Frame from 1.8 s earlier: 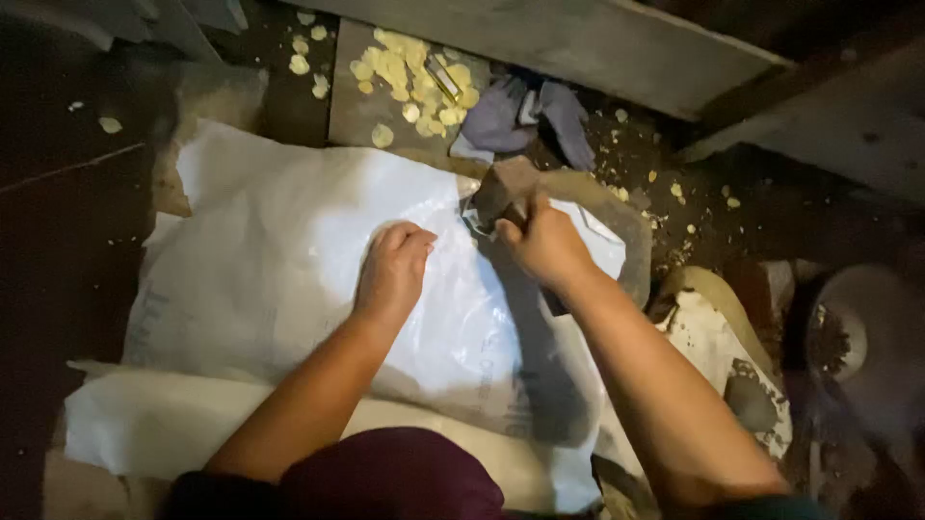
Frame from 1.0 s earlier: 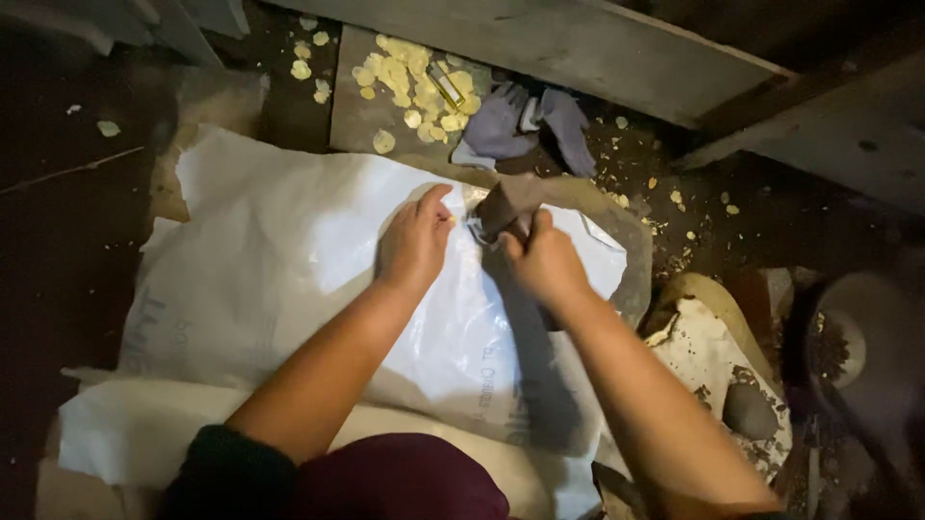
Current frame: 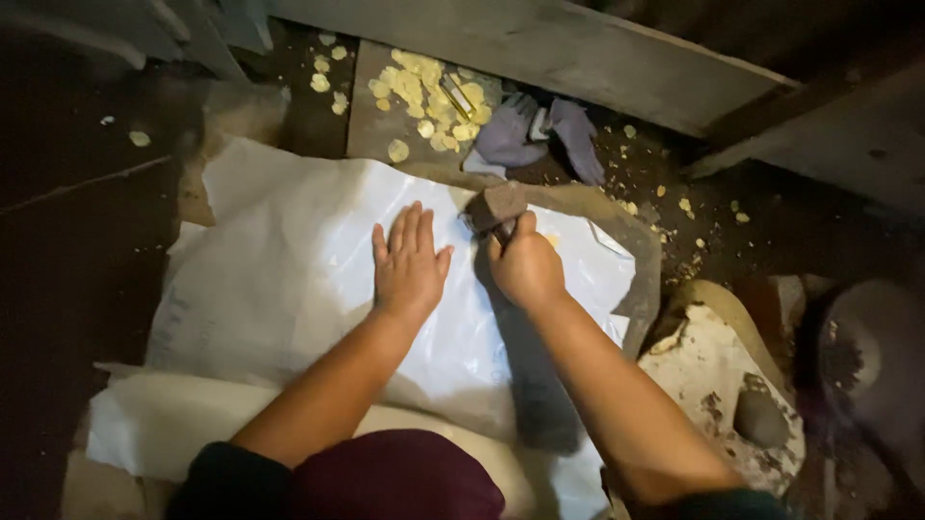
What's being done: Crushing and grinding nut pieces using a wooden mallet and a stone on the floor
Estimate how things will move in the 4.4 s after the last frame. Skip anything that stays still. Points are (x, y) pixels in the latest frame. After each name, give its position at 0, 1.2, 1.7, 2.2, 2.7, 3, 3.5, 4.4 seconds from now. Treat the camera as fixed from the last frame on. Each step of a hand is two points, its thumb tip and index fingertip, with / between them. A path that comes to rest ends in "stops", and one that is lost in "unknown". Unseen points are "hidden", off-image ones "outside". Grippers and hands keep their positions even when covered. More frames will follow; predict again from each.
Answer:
square-headed mallet with dark handle: (497, 212) (546, 290) (546, 314) stops
round grey stone: (760, 417) (760, 417) (760, 417) (760, 417) (760, 417) (760, 417) (748, 432) (726, 459)
long ladle with wooden handle: hidden (901, 505) (901, 505) outside stops
white plastic sack sheet: (373, 292) (398, 291) (462, 309) (462, 300) stops
first handful of roasted nuts: hidden hidden hidden hidden hidden (829, 376) (826, 445) (707, 441)
left hand: (450, 252)/(428, 215) (400, 246)/(366, 212) (475, 237)/(472, 177) (726, 495)/(710, 479) (746, 400)/(743, 390) (774, 414)/(778, 408) (726, 399)/(737, 415) (704, 459)/(713, 447)
right hand: (493, 241)/(520, 232) (538, 322)/(563, 311) (744, 446)/(733, 427) outside (841, 405)/(878, 410) (811, 386)/(826, 384) (816, 454)/(817, 424) (762, 494)/(782, 465)

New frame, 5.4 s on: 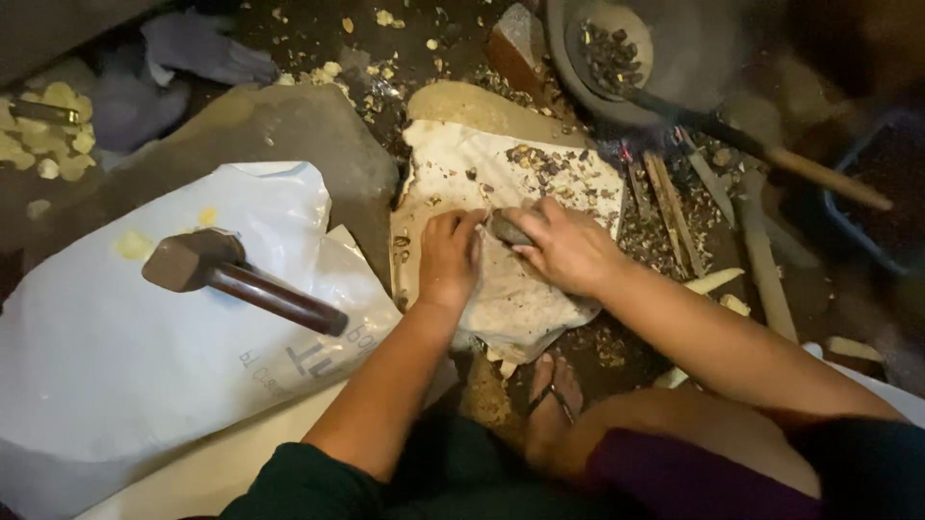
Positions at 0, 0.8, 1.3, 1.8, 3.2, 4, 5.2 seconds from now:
round grey stone: (512, 227) (521, 205) (498, 220) (494, 223) (494, 213) (489, 205) (558, 192)
first handful of roasted nuts: (483, 225) (490, 234) (473, 233) (464, 229) (470, 230) (486, 238) (500, 236)
left hand: (479, 237)/(486, 216) (490, 246)/(476, 219) (472, 237)/(470, 225) (464, 245)/(460, 219) (466, 234)/(463, 223) (482, 250)/(450, 207) (485, 234)/(490, 230)
right hand: (518, 249)/(506, 211) (524, 224)/(524, 190) (506, 239)/(502, 204) (499, 241)/(485, 202) (501, 238)/(499, 202) (496, 222)/(488, 178) (516, 267)/(516, 245)

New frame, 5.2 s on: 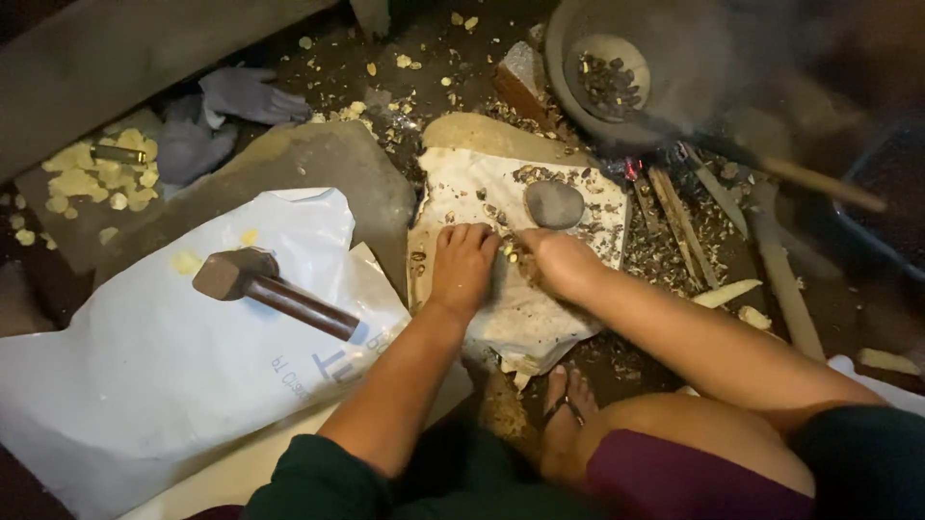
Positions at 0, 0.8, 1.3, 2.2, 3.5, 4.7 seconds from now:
square-headed mallet with dark handle: (253, 282) (253, 282) (253, 282) (253, 282) (253, 282) (225, 262)
first handful of roasted nuts: (510, 248) (501, 245) (514, 242) (507, 238) (494, 262) (162, 291)
left hand: (495, 247)/(501, 243) (447, 220)/(452, 201) (497, 249)/(506, 236) (489, 249)/(493, 230) (483, 237)/(503, 232) (176, 292)/(167, 288)
right hand: (527, 278)/(527, 258) (517, 266)/(523, 260) (530, 266)/(525, 249) (525, 257)/(522, 249) (516, 269)/(512, 236) (237, 286)/(265, 261)

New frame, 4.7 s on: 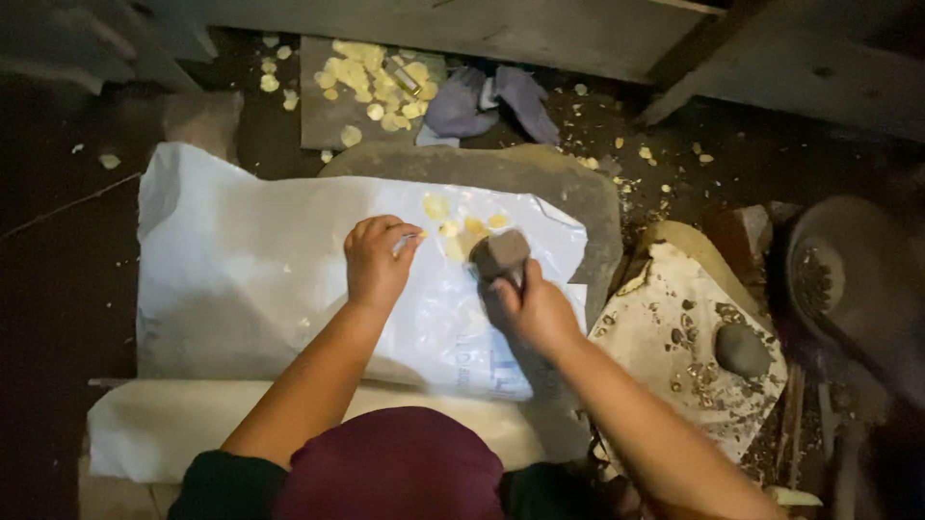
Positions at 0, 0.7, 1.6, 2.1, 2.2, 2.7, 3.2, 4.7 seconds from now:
square-headed mallet with dark handle: (503, 260) (444, 217) (436, 190) (435, 217) (439, 216) (432, 132) (425, 132) (407, 195)
first handful of roasted nuts: (418, 235) hidden hidden (384, 238) (386, 238) (410, 204) hidden (378, 254)
left hand: (421, 242)/(420, 235) (404, 250)/(400, 234) (409, 241)/(401, 230) (392, 246)/(386, 229) (391, 241)/(388, 232) (405, 205)/(398, 204) (405, 239)/(387, 220) (381, 258)/(377, 243)
right hand: (499, 287)/(523, 278) (449, 250)/(475, 236) (439, 224)/(471, 216) (441, 246)/(467, 232) (442, 246)/(467, 231) (439, 189)/(458, 184) (427, 171)/(460, 164) (419, 226)/(444, 212)

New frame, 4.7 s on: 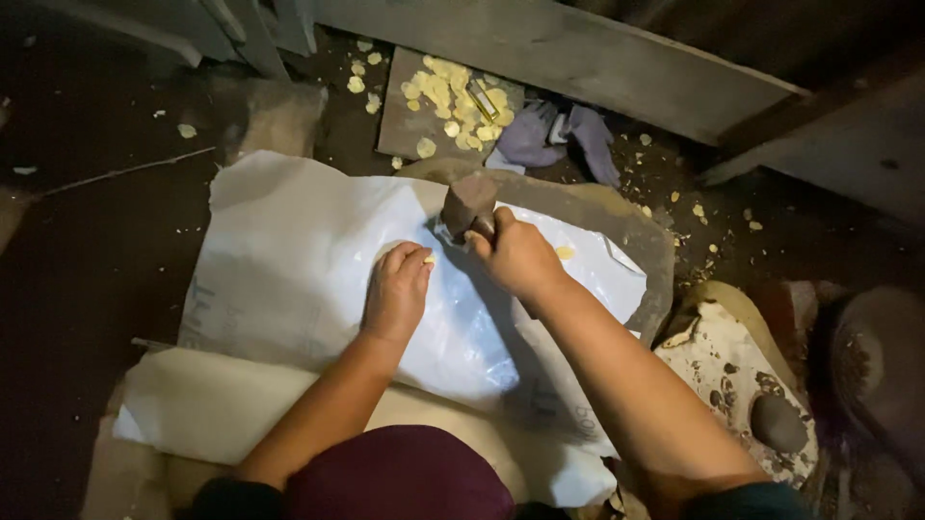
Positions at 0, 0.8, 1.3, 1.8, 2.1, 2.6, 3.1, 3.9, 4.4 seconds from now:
square-headed mallet with dark handle: (471, 209) (553, 259) (531, 250) (517, 252) (514, 252) (479, 259) (493, 252) (546, 314) (546, 314)
white plastic sack sheet: (405, 289) (405, 289) (405, 289) (405, 289) (405, 289) (405, 289) (405, 289) (480, 293) (465, 277)
first handful of roasted nuts: (429, 260) (482, 272) hidden hidden hidden hidden hidden hidden hidden
left hand: (432, 265)/(431, 249) (479, 278)/(477, 270) (455, 270)/(457, 263) (455, 275)/(456, 254) (456, 263)/(468, 247) (427, 253)/(427, 223) (445, 252)/(438, 222) (526, 261)/(515, 190) outside
right hand: (474, 240)/(498, 231) (546, 304)/(547, 296) (521, 285)/(551, 282) (519, 290)/(546, 271) (513, 286)/(537, 278) (482, 294)/(505, 285) (492, 284)/(516, 274) (731, 423)/(735, 428) (861, 410)/(872, 417)

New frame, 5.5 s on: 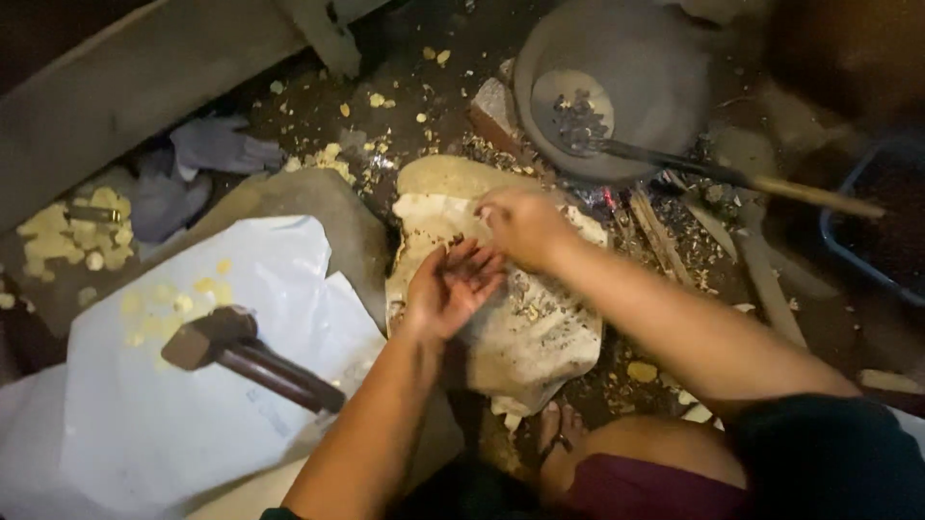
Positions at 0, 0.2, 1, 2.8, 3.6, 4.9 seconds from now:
round grey stone: (363, 273) (363, 273) (501, 276) (487, 307) (467, 364) (506, 293)
second handful of roasted nuts: (470, 248) (449, 271) (473, 284) (442, 302) stops
left hand: (444, 243)/(473, 240) (437, 274)/(448, 280) (481, 290)/(475, 280) (413, 279)/(408, 256) outside outside
right hand: (480, 219)/(475, 217) (476, 290)/(458, 271) (516, 288)/(513, 251) (513, 325)/(493, 288) outside (507, 318)/(497, 279)

